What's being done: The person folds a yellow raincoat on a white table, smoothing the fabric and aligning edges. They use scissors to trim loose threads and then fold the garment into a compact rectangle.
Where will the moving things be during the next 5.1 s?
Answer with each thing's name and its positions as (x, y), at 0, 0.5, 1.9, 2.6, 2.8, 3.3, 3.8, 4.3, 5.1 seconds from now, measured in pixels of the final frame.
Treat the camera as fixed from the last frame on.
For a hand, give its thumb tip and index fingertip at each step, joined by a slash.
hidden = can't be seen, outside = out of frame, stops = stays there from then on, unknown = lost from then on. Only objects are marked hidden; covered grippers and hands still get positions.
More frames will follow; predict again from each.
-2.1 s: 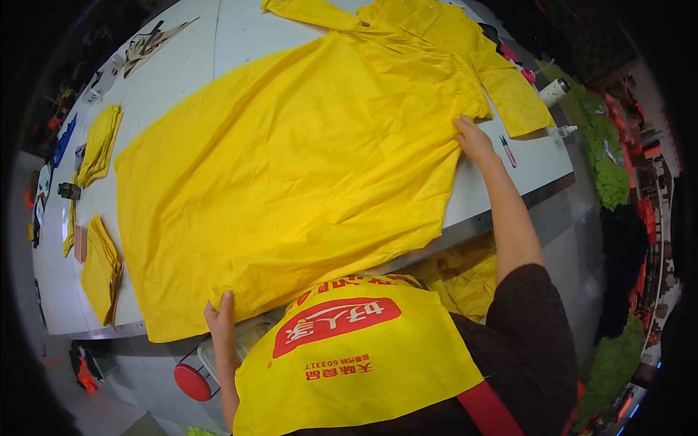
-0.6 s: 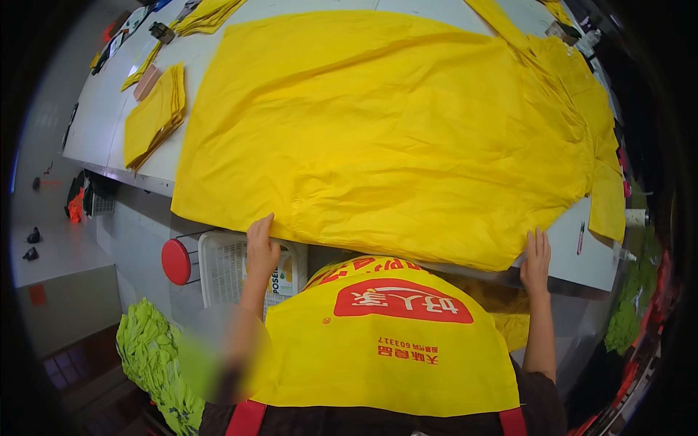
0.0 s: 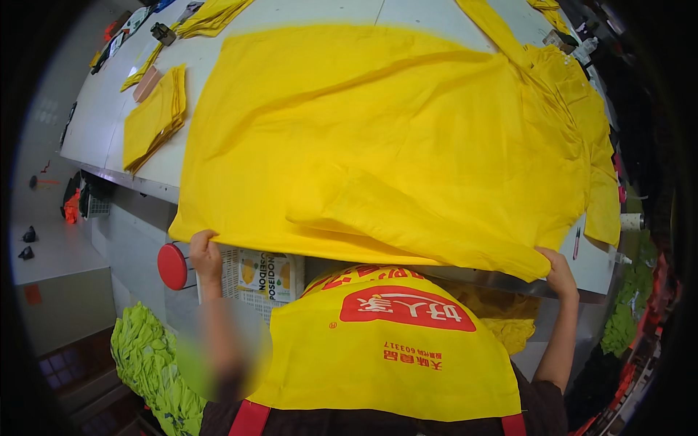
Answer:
yellow raincoat: (376, 153) (377, 149) (342, 145) (397, 143) (404, 133) (405, 129) (421, 125) (449, 138) (421, 145)
left hand: (208, 240)/(212, 231) (230, 136)/(229, 134) (182, 193)/(178, 203) (283, 147)/(278, 135) (308, 95)/(305, 86) (458, 136)/(454, 105) (425, 85)/(419, 77) (381, 63)/(379, 59) (318, 119)/(316, 114)
right hand: (537, 262)/(534, 252) (533, 197)/(532, 196) (500, 224)/(515, 205) (435, 208)/(446, 186) (468, 157)/(474, 145) (492, 56)/(494, 43) (490, 77)/(487, 70) (528, 140)/(530, 115) (538, 142)/(535, 132)

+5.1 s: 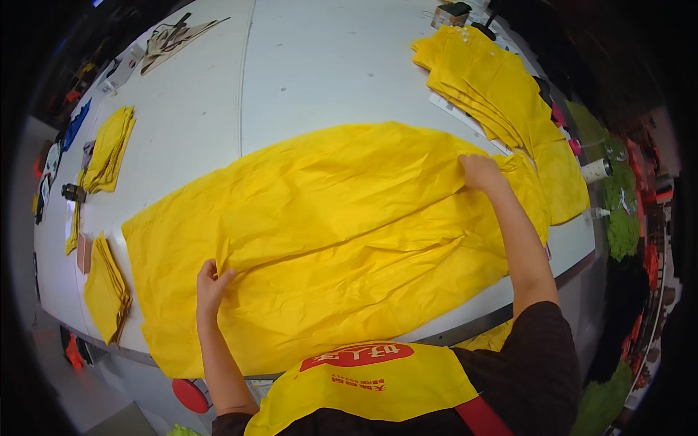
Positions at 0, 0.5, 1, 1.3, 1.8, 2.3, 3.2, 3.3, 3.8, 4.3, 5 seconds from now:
yellow raincoat: (338, 245) (304, 252) (296, 253) (296, 256) (292, 259) (291, 253) (281, 294) (286, 313) (291, 308) (263, 290) (276, 272)
left hand: (231, 271)/(228, 264) (194, 274)/(188, 268) (214, 235)/(212, 222) (194, 215)/(193, 211) (220, 267)/(218, 265) (195, 274)/(192, 264) (157, 301)/(156, 295) (179, 346)/(179, 341) (228, 353)/(220, 345) (181, 358)/(177, 352) (163, 315)/(163, 309)
right hand: (465, 165)/(458, 153) (385, 126)/(396, 126) (347, 211)/(343, 182) (349, 204)/(348, 175) (349, 200)/(349, 172) (355, 193)/(346, 167) (467, 224)/(446, 214) (476, 267)/(455, 259) (443, 288)/(427, 279) (416, 255)/(413, 248) (192, 312)/(196, 292)

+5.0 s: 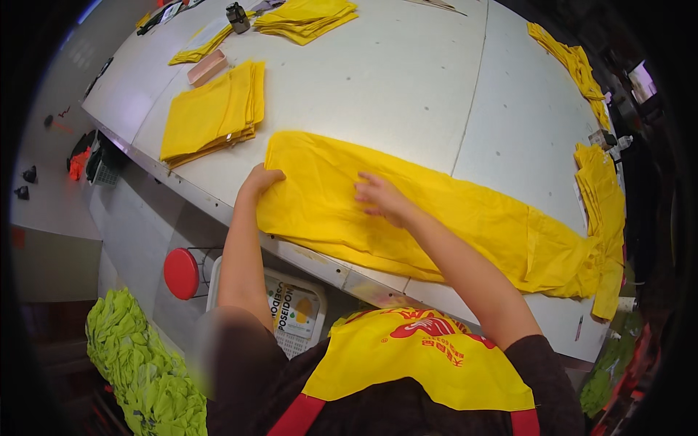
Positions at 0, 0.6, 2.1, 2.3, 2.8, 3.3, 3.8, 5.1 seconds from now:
yellow raincoat: (431, 218) (441, 229) (478, 233) (492, 248) (528, 247) (481, 247) (482, 255) (489, 247)
left hand: (282, 176)/(279, 172) (330, 192)/(332, 171) (422, 262)/(419, 233) (462, 286)/(467, 258) unknown
right hand: (356, 192)/(358, 180) (317, 249)/(315, 220) (301, 234)/(307, 229) (281, 210)/(282, 207) (578, 221)/(576, 223) (522, 264)/(529, 258) (533, 310)/(536, 302) (517, 288)/(521, 285)

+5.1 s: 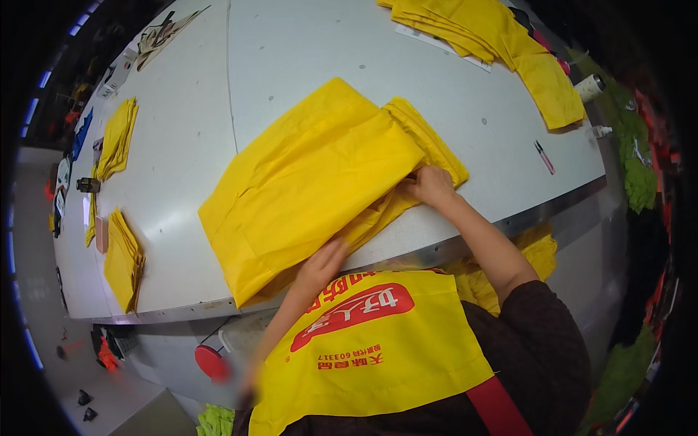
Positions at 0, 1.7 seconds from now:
left hand: (339, 263)/(344, 245) (341, 251)/(327, 220)
right hand: (401, 188)/(410, 178) (440, 155)/(432, 122)

